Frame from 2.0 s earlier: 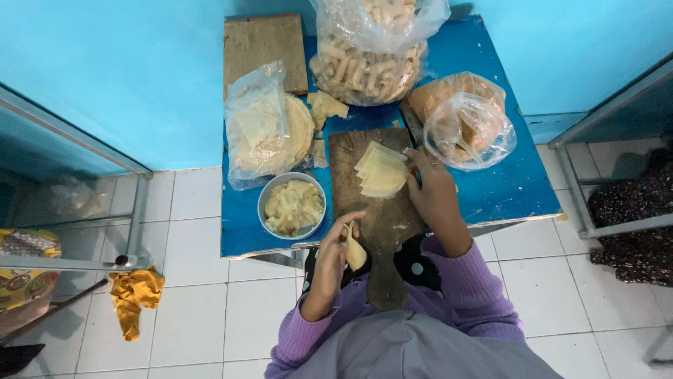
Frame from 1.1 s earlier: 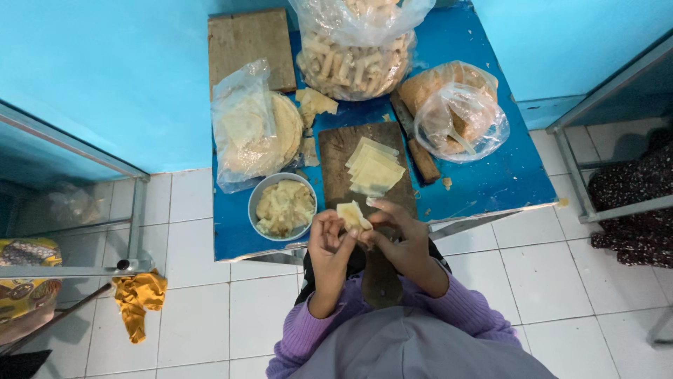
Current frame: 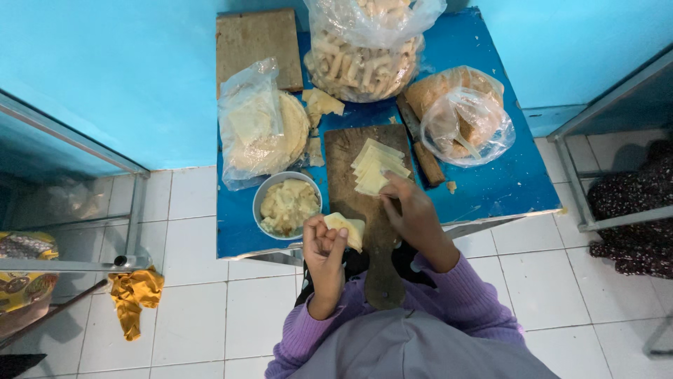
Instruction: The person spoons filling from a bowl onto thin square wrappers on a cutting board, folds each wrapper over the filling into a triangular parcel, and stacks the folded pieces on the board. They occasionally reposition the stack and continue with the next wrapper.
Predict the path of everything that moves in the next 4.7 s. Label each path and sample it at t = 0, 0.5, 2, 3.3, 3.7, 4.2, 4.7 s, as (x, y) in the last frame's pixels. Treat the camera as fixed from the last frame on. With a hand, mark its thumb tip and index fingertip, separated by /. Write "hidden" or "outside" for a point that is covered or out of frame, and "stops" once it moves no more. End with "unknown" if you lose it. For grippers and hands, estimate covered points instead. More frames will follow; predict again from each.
thick stack of cut wrappers: (252, 118) (252, 118) (252, 118) hidden (256, 115) (245, 109) (265, 95)
clear plastic wrapper bag: (251, 121) (251, 121) (251, 121) (253, 103) (226, 104) (225, 107) (247, 98)
thin pale wrapper: (346, 228) (359, 222) (378, 231) (388, 206) (388, 206) hidden hidden
left hand: (344, 231)/(329, 218) (360, 234)/(344, 214) (364, 230)/(364, 218) (289, 156)/(265, 128) (204, 109)/(203, 112) (205, 117)/(204, 116) (258, 122)/(256, 118)
right hand: (382, 198)/(387, 173) (368, 239)/(379, 198) (395, 224)/(400, 191) (340, 158)/(330, 137) (287, 131)/(269, 110) (258, 133)/(236, 116) (275, 83)/(278, 58)

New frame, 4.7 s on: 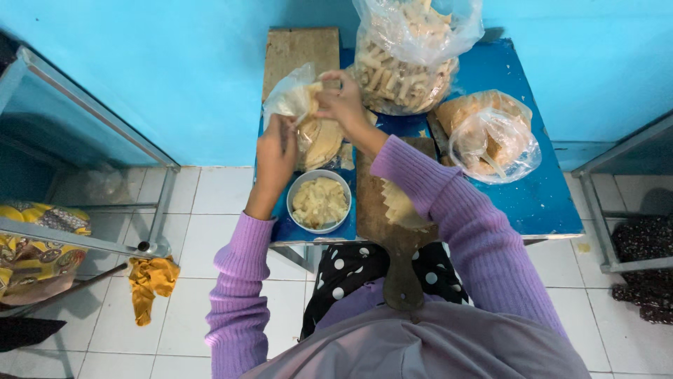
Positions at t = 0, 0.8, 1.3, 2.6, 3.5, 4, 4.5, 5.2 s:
thick stack of cut wrappers: (302, 102) (368, 189) (380, 213) (373, 220) (373, 224) (376, 225) (376, 226) (385, 208)
clear plastic wrapper bag: (287, 102) (291, 125) stops
left hand: (293, 125)/(292, 121) (362, 213)/(362, 185) (360, 228)/(371, 208) (371, 241)/(371, 219) (374, 241)/(372, 221) (376, 239)/(373, 220) (369, 236)/(370, 221) (373, 210)/(374, 203)
right hand: (313, 92)/(319, 70) (372, 222)/(385, 198) (398, 224)/(405, 209) (377, 241)/(380, 222) (386, 242)/(394, 215) (390, 236)/(400, 209) (398, 229)/(410, 205) (472, 205)/(485, 186)

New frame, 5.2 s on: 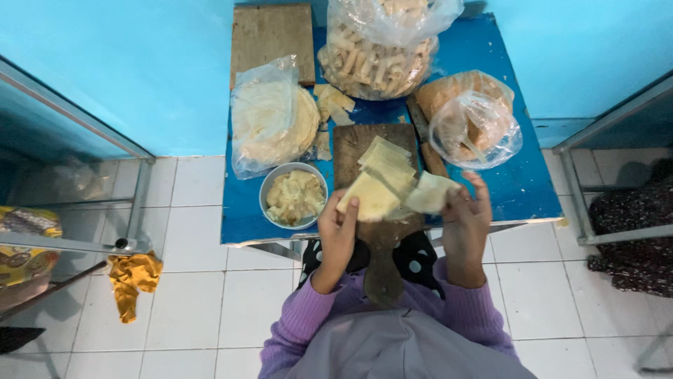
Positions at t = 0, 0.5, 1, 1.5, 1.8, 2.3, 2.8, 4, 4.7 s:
thick stack of cut wrappers: (368, 197) (352, 150) (340, 157) stops
thin pale wrapper: (431, 194) (447, 205) (415, 205) (387, 207) (388, 217) (387, 224) (385, 226) (415, 208) (392, 200)
thin pale wrapper: hidden hidden hidden hidden hidden hidden hidden (359, 208) (341, 213)
left hand: (355, 199)/(357, 192) (347, 161)/(334, 135) (411, 215)/(407, 201) (382, 215)/(384, 210) (383, 223)/(384, 217) (382, 226)/(382, 222) (377, 224)/(376, 224) (330, 213)/(339, 212) (310, 219)/(319, 214)
right hand: (454, 190)/(468, 170) (464, 199)/(479, 183) (413, 214)/(429, 205) (393, 222)/(413, 204) (394, 227)/(419, 200) (394, 226)/(411, 215) (388, 230)/(406, 214) (447, 208)/(454, 189) (390, 217)/(392, 195)

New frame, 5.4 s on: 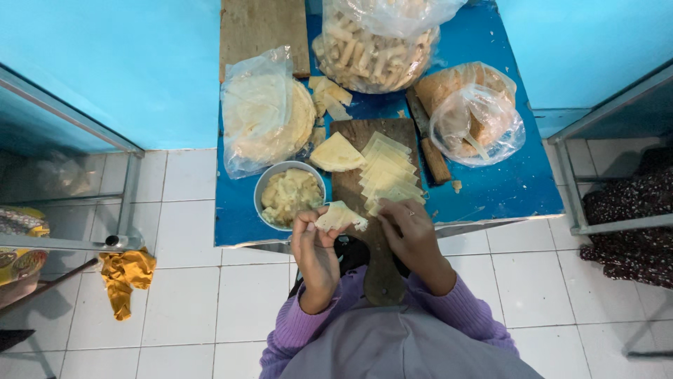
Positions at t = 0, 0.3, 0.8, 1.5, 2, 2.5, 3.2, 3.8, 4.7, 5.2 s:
small bowl of pale paste: (290, 195) (290, 195) (290, 195) (290, 195) (290, 195) (312, 200) stops
thin pale wrapper: (340, 218) (343, 219) (392, 217) (390, 219) (396, 221) stops
left hand: (309, 222)/(319, 220) (313, 222)/(322, 218) (374, 223)/(367, 213) (379, 225)/(373, 202) (319, 222)/(236, 185) (331, 226)/(288, 197) (335, 224)/(308, 203) (332, 224)/(308, 202) (330, 225)/(313, 204) (332, 225)/(313, 205)
right hand: (381, 217)/(381, 201) (386, 223)/(389, 209) (401, 224)/(412, 189) (400, 217)/(412, 185) (403, 215)/(411, 192) (367, 226)/(336, 210) (336, 226)/(320, 205) (348, 229)/(324, 222) (344, 236)/(324, 228) (346, 248)/(326, 221)

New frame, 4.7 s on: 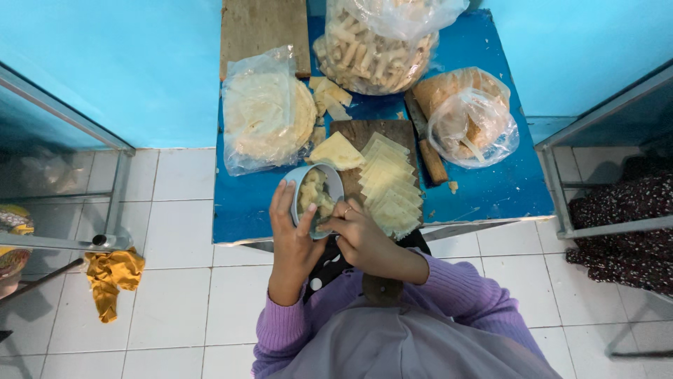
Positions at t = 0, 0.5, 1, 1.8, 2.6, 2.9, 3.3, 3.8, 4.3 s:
small bowl of pale paste: (313, 198) (313, 198) (313, 198) (311, 197) (297, 191) stops
left hand: (327, 224)/(313, 202) (330, 224)/(313, 203) (330, 222)/(313, 203) (329, 223)/(316, 205) (378, 241)/(379, 220) (377, 239)/(378, 215) stops
right hand: (341, 236)/(321, 227) (342, 247)/(323, 221) (345, 252)/(341, 217) (343, 243)/(322, 232) (405, 222)/(390, 201) (390, 230)/(390, 202) (400, 216)/(398, 188) (399, 222)/(389, 199) (397, 204)/(383, 180)

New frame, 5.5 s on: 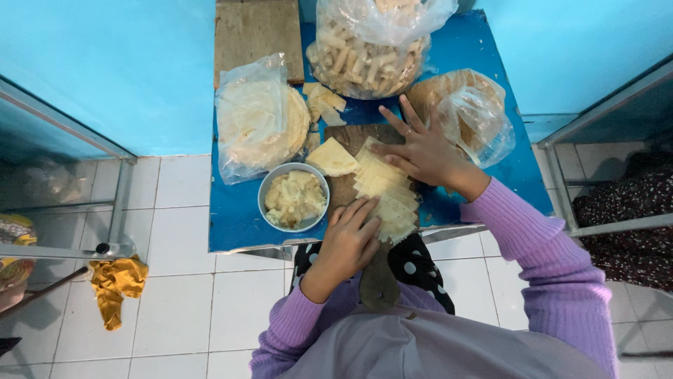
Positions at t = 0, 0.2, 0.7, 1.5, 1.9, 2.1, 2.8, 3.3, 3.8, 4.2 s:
small spoon: (467, 148) (467, 148) (467, 148) (467, 148) (467, 148) (467, 148) (467, 148) (469, 147) (470, 145) (463, 134)
left hand: (375, 238)/(377, 221) (375, 238)/(377, 221) (374, 241)/(379, 220) (374, 241)/(379, 219) (374, 240)/(379, 220) (373, 242)/(377, 220) (370, 240)/(375, 223) (368, 239)/(374, 221) (372, 232)/(364, 214) (367, 231)/(359, 226)
right hand: (387, 161)/(374, 149) (383, 153)/(373, 139) (382, 143)/(366, 147) (382, 162)/(373, 142) (388, 177)/(380, 156) (387, 177)/(383, 152) (390, 192)/(385, 162) (412, 178)/(409, 151) (465, 155)/(477, 141) (464, 143)/(482, 117)

